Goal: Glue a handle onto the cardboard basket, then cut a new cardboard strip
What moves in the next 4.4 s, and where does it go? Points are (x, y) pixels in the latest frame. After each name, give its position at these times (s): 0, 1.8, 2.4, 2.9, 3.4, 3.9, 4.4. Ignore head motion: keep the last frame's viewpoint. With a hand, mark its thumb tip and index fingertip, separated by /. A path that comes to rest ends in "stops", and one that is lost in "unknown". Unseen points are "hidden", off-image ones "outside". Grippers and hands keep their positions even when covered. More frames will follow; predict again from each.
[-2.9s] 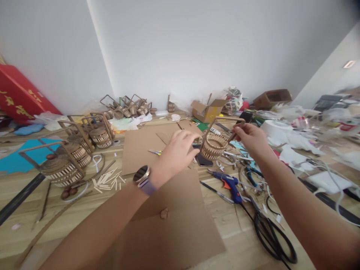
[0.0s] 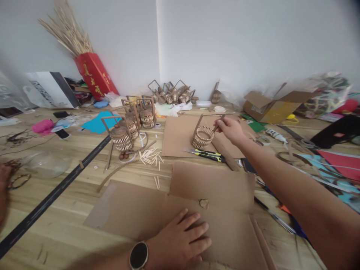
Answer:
long cardboard strip: (226, 149) (252, 161) (213, 200) (216, 217) (209, 217) (206, 216) (220, 221)
left hand: (203, 260)/(208, 241) (202, 218)/(201, 197) (190, 222)/(196, 211) (196, 227)/(197, 228) (198, 229)/(194, 235) (196, 241)/(190, 243) (194, 237)/(199, 212)
right hand: (215, 120)/(214, 122) (280, 195)/(262, 182) (234, 219)/(222, 207) (250, 227)/(238, 213) (251, 226)/(238, 213) (250, 225)/(238, 213) (239, 189)/(232, 188)

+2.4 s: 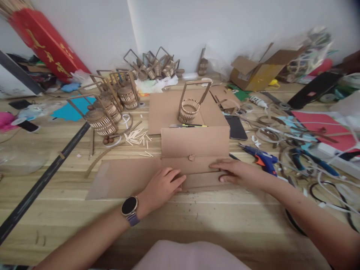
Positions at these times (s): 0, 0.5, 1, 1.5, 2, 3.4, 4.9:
yellow and black utility knife: (191, 125) (191, 125) (191, 125) (191, 125) (191, 125) (262, 176) (255, 179)
long cardboard strip: (200, 166) (203, 179) (198, 180) (195, 180) (207, 182) stops
black smartphone: (236, 127) (236, 127) (236, 127) (236, 127) (236, 127) (236, 127) (284, 101)
left hand: (181, 187)/(185, 178) (186, 189)/(187, 190) (188, 191)/(185, 196) (186, 200)/(182, 202) (185, 198)/(189, 178) (180, 191)/(189, 178) (182, 192)/(188, 178)
right hand: (218, 178)/(208, 171) (231, 182)/(222, 173) (232, 180)/(222, 173) (231, 180)/(222, 173) (222, 153)/(217, 154) (266, 177)/(262, 182) (303, 98)/(278, 90)

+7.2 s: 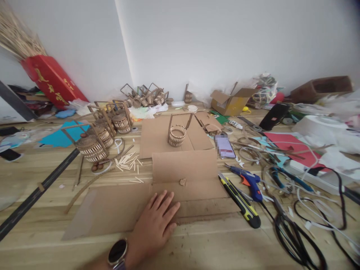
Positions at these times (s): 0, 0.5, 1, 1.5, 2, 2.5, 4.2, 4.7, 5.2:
long cardboard strip: (200, 208) (200, 208) (200, 208) (192, 209) (191, 219) (190, 224) (211, 267) (199, 246) (188, 228)
left hand: (173, 222)/(180, 205) (173, 222)/(180, 205) (173, 222)/(180, 205) (170, 218)/(172, 201) (162, 224)/(166, 221) (157, 229)/(159, 234) (140, 263)/(145, 257) (146, 252)/(151, 249) (158, 252)/(158, 234)

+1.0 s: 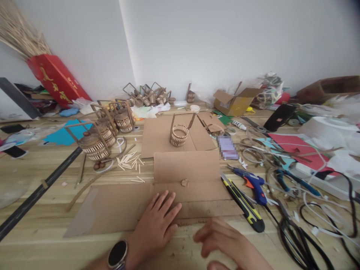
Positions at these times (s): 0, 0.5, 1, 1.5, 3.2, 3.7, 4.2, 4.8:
long cardboard strip: (201, 209) (193, 210) (192, 221) (191, 226) (212, 269) (200, 248) (190, 229) (207, 208)
left hand: (173, 222)/(181, 206) (170, 218)/(173, 201) (162, 224)/(167, 222) (158, 230)/(160, 234) (141, 264)/(146, 257) (147, 253)/(151, 250) (158, 253)/(159, 235) (159, 251)/(159, 234)

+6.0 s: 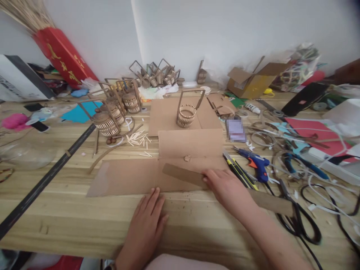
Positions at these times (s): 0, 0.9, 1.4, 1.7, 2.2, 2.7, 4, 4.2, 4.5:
long cardboard strip: (217, 184) (191, 183) (195, 182) (195, 182) (195, 182) (195, 182) (194, 184) stops
black pen with clear cap: hidden hidden hidden hidden (241, 153) (271, 176) (238, 188) stops
left hand: (163, 213)/(164, 198) (159, 189)/(160, 182) (162, 194)/(162, 170) (163, 193)/(162, 171) (163, 192)/(161, 170) (167, 192)/(165, 171) (161, 188)/(167, 178) (162, 188)/(169, 178) (159, 188)/(163, 178)
right hand: (205, 177)/(203, 179) (227, 193)/(220, 181) (240, 176)/(234, 171) (249, 169)/(242, 167) (248, 162)/(246, 165) (259, 193)/(254, 175) (232, 190)/(231, 188) (234, 191)/(230, 187) (236, 191)/(229, 186)

